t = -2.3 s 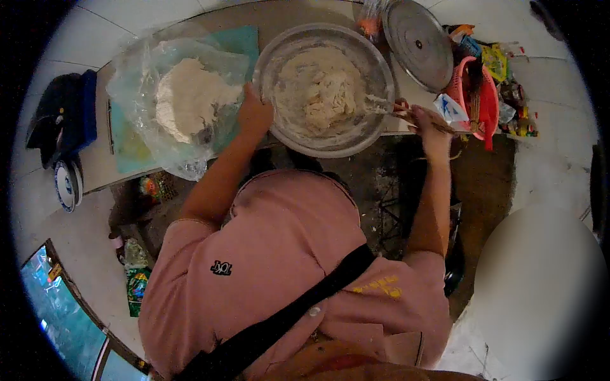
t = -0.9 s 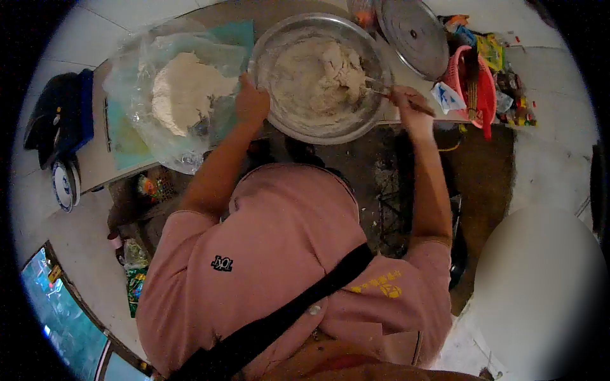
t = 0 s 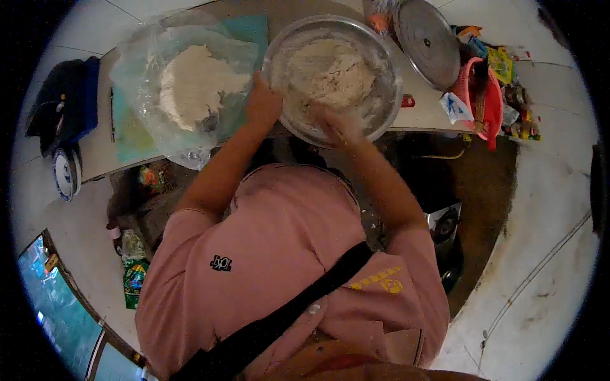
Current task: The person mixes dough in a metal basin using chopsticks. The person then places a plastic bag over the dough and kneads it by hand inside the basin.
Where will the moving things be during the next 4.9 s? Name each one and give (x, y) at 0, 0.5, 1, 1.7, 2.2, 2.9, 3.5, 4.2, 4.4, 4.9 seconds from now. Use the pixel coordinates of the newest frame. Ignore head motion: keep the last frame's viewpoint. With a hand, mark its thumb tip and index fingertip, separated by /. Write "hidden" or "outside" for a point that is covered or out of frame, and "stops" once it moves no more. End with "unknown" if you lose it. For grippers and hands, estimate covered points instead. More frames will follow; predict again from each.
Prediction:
wooden chopstick: (324, 122) (396, 92) (366, 139) (422, 88) (363, 98) (424, 88) (356, 114) (419, 85) (391, 64) (355, 104)
wooden chopstick: (322, 124) (397, 94) (366, 141) (420, 91) (363, 100) (423, 91) (356, 116) (418, 88) (391, 66) (355, 106)
lump of dough: (341, 80) (340, 89) (333, 102) (327, 70) (327, 73) (333, 67) (322, 79) (331, 66) (331, 65) (321, 77)
right hand: (323, 111)/(314, 110) (394, 86)/(390, 87) (364, 139)/(357, 134) (429, 83)/(418, 81) (348, 95)/(344, 91) (432, 84)/(426, 83) (347, 114)/(341, 108) (420, 83)/(416, 76) (385, 59)/(384, 58) (352, 108)/(344, 104)

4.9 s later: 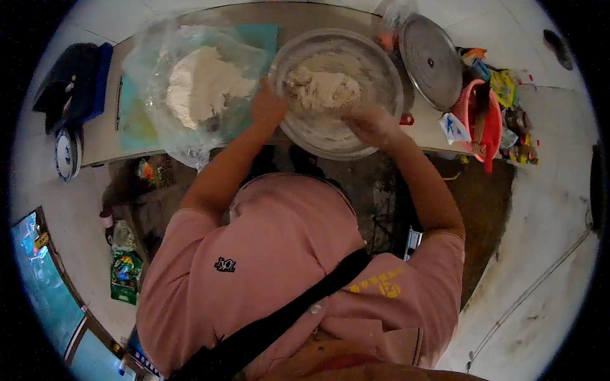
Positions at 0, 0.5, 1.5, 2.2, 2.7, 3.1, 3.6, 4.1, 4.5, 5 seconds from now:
wooden chopstick: (355, 118) (398, 89) (409, 125) (369, 133) (323, 130) (381, 126) (425, 115) (397, 63) (407, 118) (436, 133)
wooden chopstick: (355, 120) (398, 90) (409, 127) (369, 135) (321, 132) (379, 128) (424, 117) (397, 65) (407, 120) (435, 135)
lump of dough: (324, 90) (350, 83) (344, 94) (338, 92) (334, 90) (348, 91) (353, 91) (351, 90) (355, 116) (356, 119)
right hand: (351, 122)/(344, 117) (390, 82)/(386, 79) (402, 118)/(396, 114) (371, 126)/(364, 121) (323, 131)/(318, 123) (381, 126)/(379, 119) (423, 103)/(417, 104) (384, 61)/(384, 61) (393, 122)/(392, 119) (427, 123)/(421, 125)

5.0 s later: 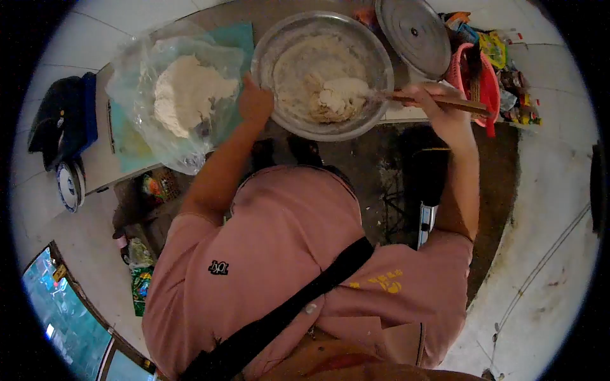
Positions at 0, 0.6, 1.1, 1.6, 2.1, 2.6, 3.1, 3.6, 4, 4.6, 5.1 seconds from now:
wooden chopstick: (425, 99) (357, 106) (376, 92) (404, 90) (419, 86) (373, 70) (345, 77) (368, 104) (384, 99) (372, 120) (363, 108)
wooden chopstick: (425, 102) (357, 109) (376, 95) (404, 92) (419, 89) (373, 72) (345, 79) (368, 107) (385, 102) (372, 123) (363, 111)
lump of dough: (337, 98) (332, 99) (332, 98) (333, 100) (330, 101) (331, 101) (321, 101) (330, 100) (324, 105) (334, 100) (331, 100)
right hand: (414, 90)/(408, 93) (345, 102)/(346, 104) (366, 86)/(366, 87) (397, 79)/(389, 85) (403, 72)/(396, 86) (361, 58)/(360, 65) (330, 67)/(329, 74) (357, 99)/(356, 102) (371, 89)/(367, 92) (359, 111)/(358, 112) (345, 105)/(342, 105)

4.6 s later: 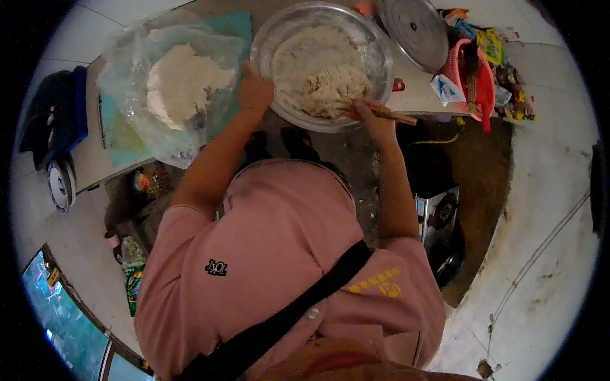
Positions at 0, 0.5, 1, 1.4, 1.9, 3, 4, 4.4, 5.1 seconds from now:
wooden chopstick: (374, 111) (366, 100) (332, 64) (394, 59) (340, 110) (421, 74) (416, 91) (378, 81) (402, 71)
wooden chopstick: (374, 114) (366, 103) (331, 66) (394, 61) (340, 112) (421, 76) (416, 94) (378, 83) (402, 73)
lump of dough: (335, 90) (333, 91) (321, 92) (334, 89) (337, 82) (339, 69) (317, 62) (314, 58) (306, 56)
right hand: (360, 103)/(359, 103) (347, 96)/(343, 96) (324, 57)/(321, 52) (381, 56)/(377, 54) (330, 111)/(324, 108) (408, 66)/(405, 61) (396, 83)/(392, 85) (366, 69)/(362, 70) (383, 59)/(378, 59)

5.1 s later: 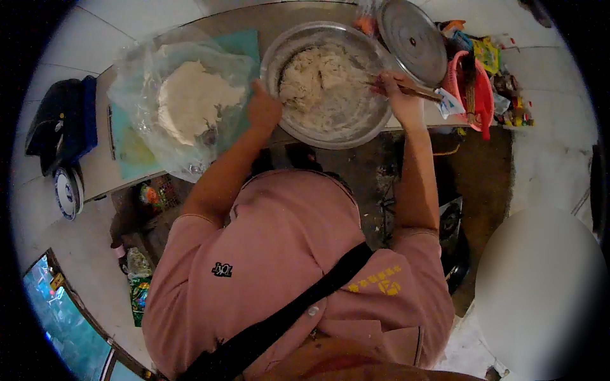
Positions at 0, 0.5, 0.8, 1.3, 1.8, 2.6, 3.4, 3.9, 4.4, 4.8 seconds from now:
wooden chopstick: (402, 89) (352, 79) (316, 111) (370, 95) (324, 110) (334, 91) (362, 104) (372, 96) (423, 67) (408, 77)
wooden chopstick: (402, 90) (351, 81) (314, 113) (370, 97) (323, 112) (334, 94) (362, 105) (372, 97) (423, 70) (408, 79)
lump of dough: (313, 76) (307, 75) (306, 76) (307, 78) (303, 77) (310, 78) (341, 83) stops
right hand: (385, 78)/(380, 77) (338, 70)/(333, 68) (311, 109)/(309, 107) (366, 87)/(360, 89) (314, 101)/(310, 99) (323, 83)/(322, 83) (353, 101)/(353, 95) (360, 89)/(359, 91) (397, 62)/(395, 64) (395, 67)/(391, 70)

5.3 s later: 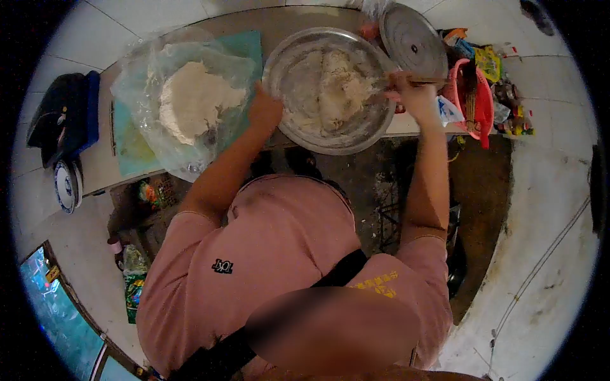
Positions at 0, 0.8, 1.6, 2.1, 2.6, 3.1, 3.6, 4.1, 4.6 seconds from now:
wooden chopstick: (408, 81) (380, 69) (396, 84) (368, 145) (380, 141) (363, 166) (358, 146) (344, 149) (360, 136)
wooden chopstick: (408, 83) (380, 71) (396, 86) (366, 146) (378, 142) (357, 163) (319, 131) (300, 139) (302, 132)
lump of dough: (342, 90) (344, 94) (348, 104) (343, 113) (345, 111) (352, 109) stops
left hand: (276, 98)/(257, 82) (270, 98)/(252, 82) (275, 95)/(259, 80) (275, 95)/(262, 84) (300, 109)/(297, 93) (363, 132)/(369, 143) (333, 127)/(334, 136) (323, 119)/(325, 128) (312, 123)/(315, 133)
right hand: (395, 74)/(392, 76) (373, 74)/(373, 73) (382, 84)/(381, 77) (360, 139)/(360, 137) (380, 128)/(375, 131) (353, 155)/(363, 149) (354, 165)/(357, 156) (348, 163)/(349, 151) (357, 154)/(359, 145)

